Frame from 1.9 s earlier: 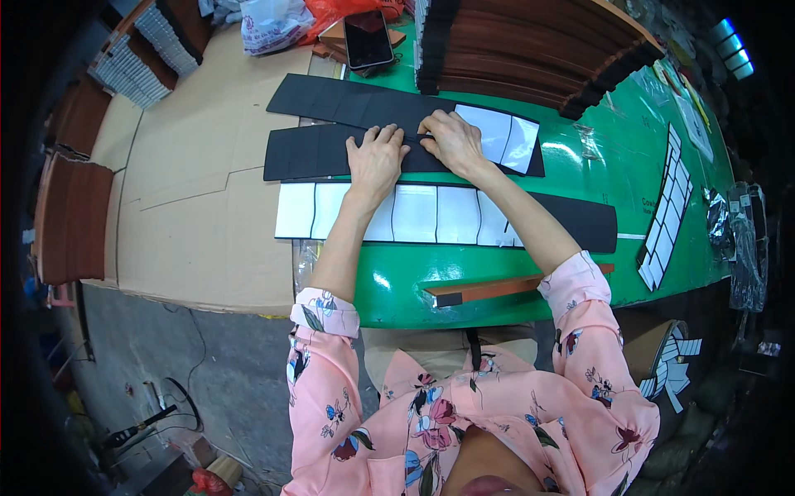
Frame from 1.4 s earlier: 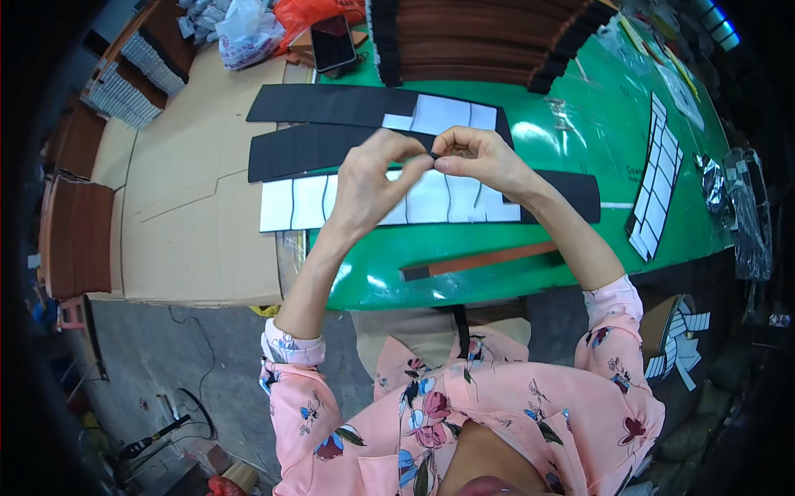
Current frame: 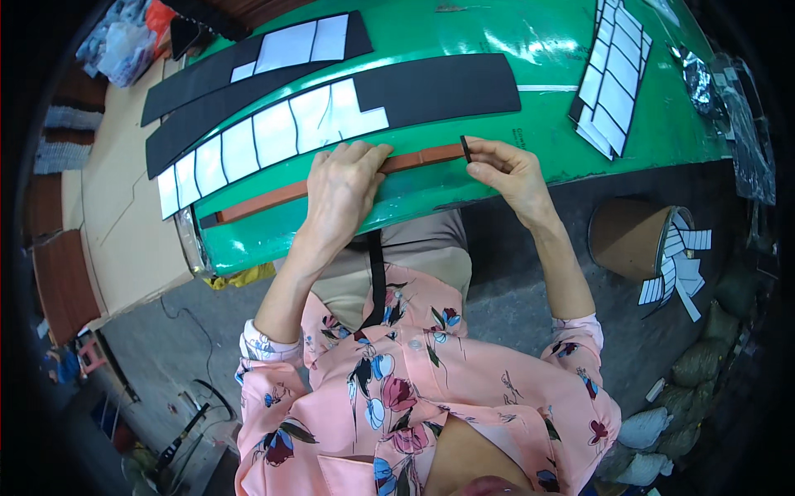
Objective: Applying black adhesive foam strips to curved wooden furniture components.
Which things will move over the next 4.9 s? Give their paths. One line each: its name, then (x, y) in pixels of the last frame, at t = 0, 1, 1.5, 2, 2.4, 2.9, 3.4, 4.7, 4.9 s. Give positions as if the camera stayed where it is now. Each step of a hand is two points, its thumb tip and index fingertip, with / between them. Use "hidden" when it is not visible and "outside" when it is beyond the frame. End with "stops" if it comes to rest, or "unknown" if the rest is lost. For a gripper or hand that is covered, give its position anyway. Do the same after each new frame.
curved brown wooden strip: (335, 180) (309, 187) stops
small black adhesive foam piece: (466, 149) (422, 163) stops
left hand: (385, 180)/(392, 148) (408, 178)/(400, 162) unknown
right hand: (469, 168)/(465, 144) (447, 170)/(435, 152) unknown

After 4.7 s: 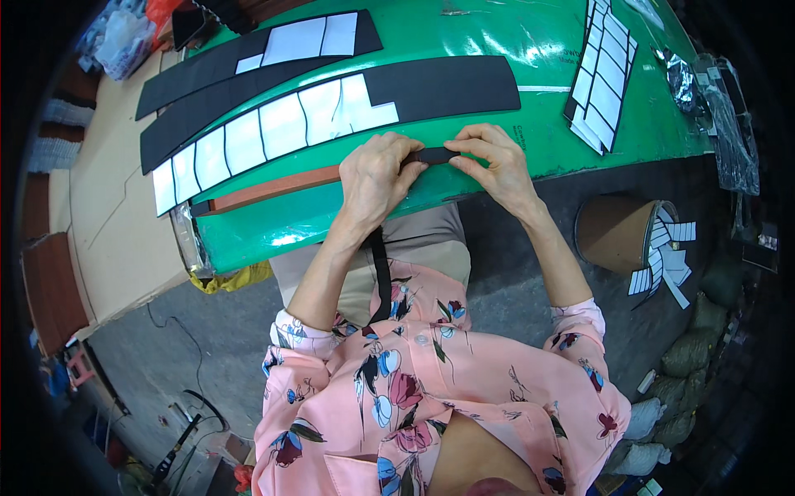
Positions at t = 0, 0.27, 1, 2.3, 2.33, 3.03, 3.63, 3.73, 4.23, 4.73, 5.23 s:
curved brown wooden strip: (325, 175) (325, 172) (305, 183) hidden hidden hidden hidden hidden hidden hidden hidden
left hand: (421, 166)/(418, 148) (426, 161)/(420, 146) (391, 180)/(400, 164) unknown

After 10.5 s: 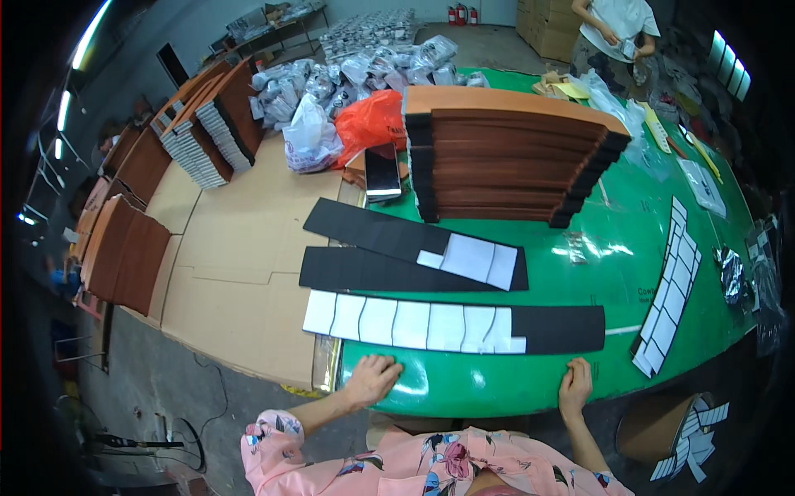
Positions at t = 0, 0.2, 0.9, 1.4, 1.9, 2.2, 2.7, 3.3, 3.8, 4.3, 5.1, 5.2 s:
left hand: (394, 379)/(400, 369) (398, 385)/(403, 373) (404, 392)/(411, 381) (394, 387)/(392, 380) (394, 388)/(390, 383) (395, 388)/(390, 383) (395, 388)/(389, 383) (396, 387)/(387, 382) (396, 386)/(388, 381) (393, 387)/(386, 382) (378, 348)/(379, 345) (373, 295)/(373, 290)
right hand: (572, 372)/(571, 366) (574, 377)/(573, 369) (567, 379)/(570, 370) (558, 379)/(568, 367) (556, 377)/(570, 367) (556, 377)/(570, 367) (554, 376)/(567, 368) (553, 374)/(565, 367) (553, 374)/(564, 367) (551, 376)/(564, 369) (525, 313)/(520, 311) (499, 312)/(493, 308)

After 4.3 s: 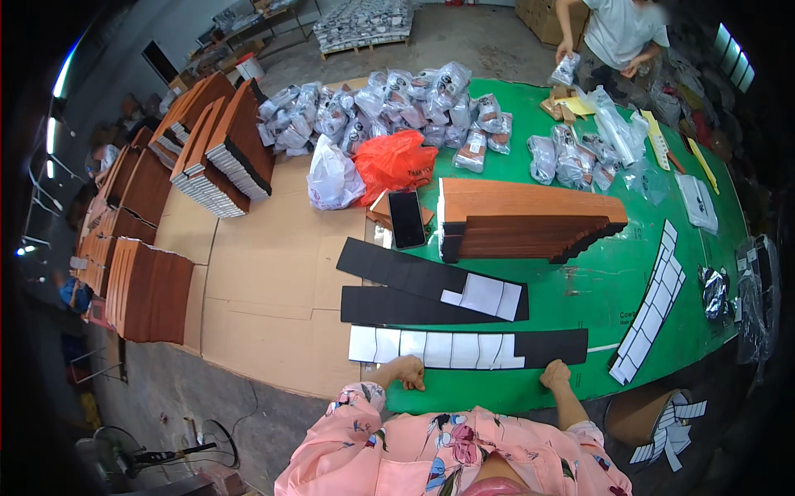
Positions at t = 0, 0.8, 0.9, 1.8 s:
black smartphone: (406, 219) (406, 219) (406, 219) (400, 252)
left hand: (422, 391)/(416, 387) (412, 367)/(412, 363) (406, 326)/(405, 320) (389, 282)/(394, 277)
right hand: (545, 376)/(555, 369) (525, 335)/(521, 333) (505, 336)/(501, 332) (474, 345)/(469, 339)

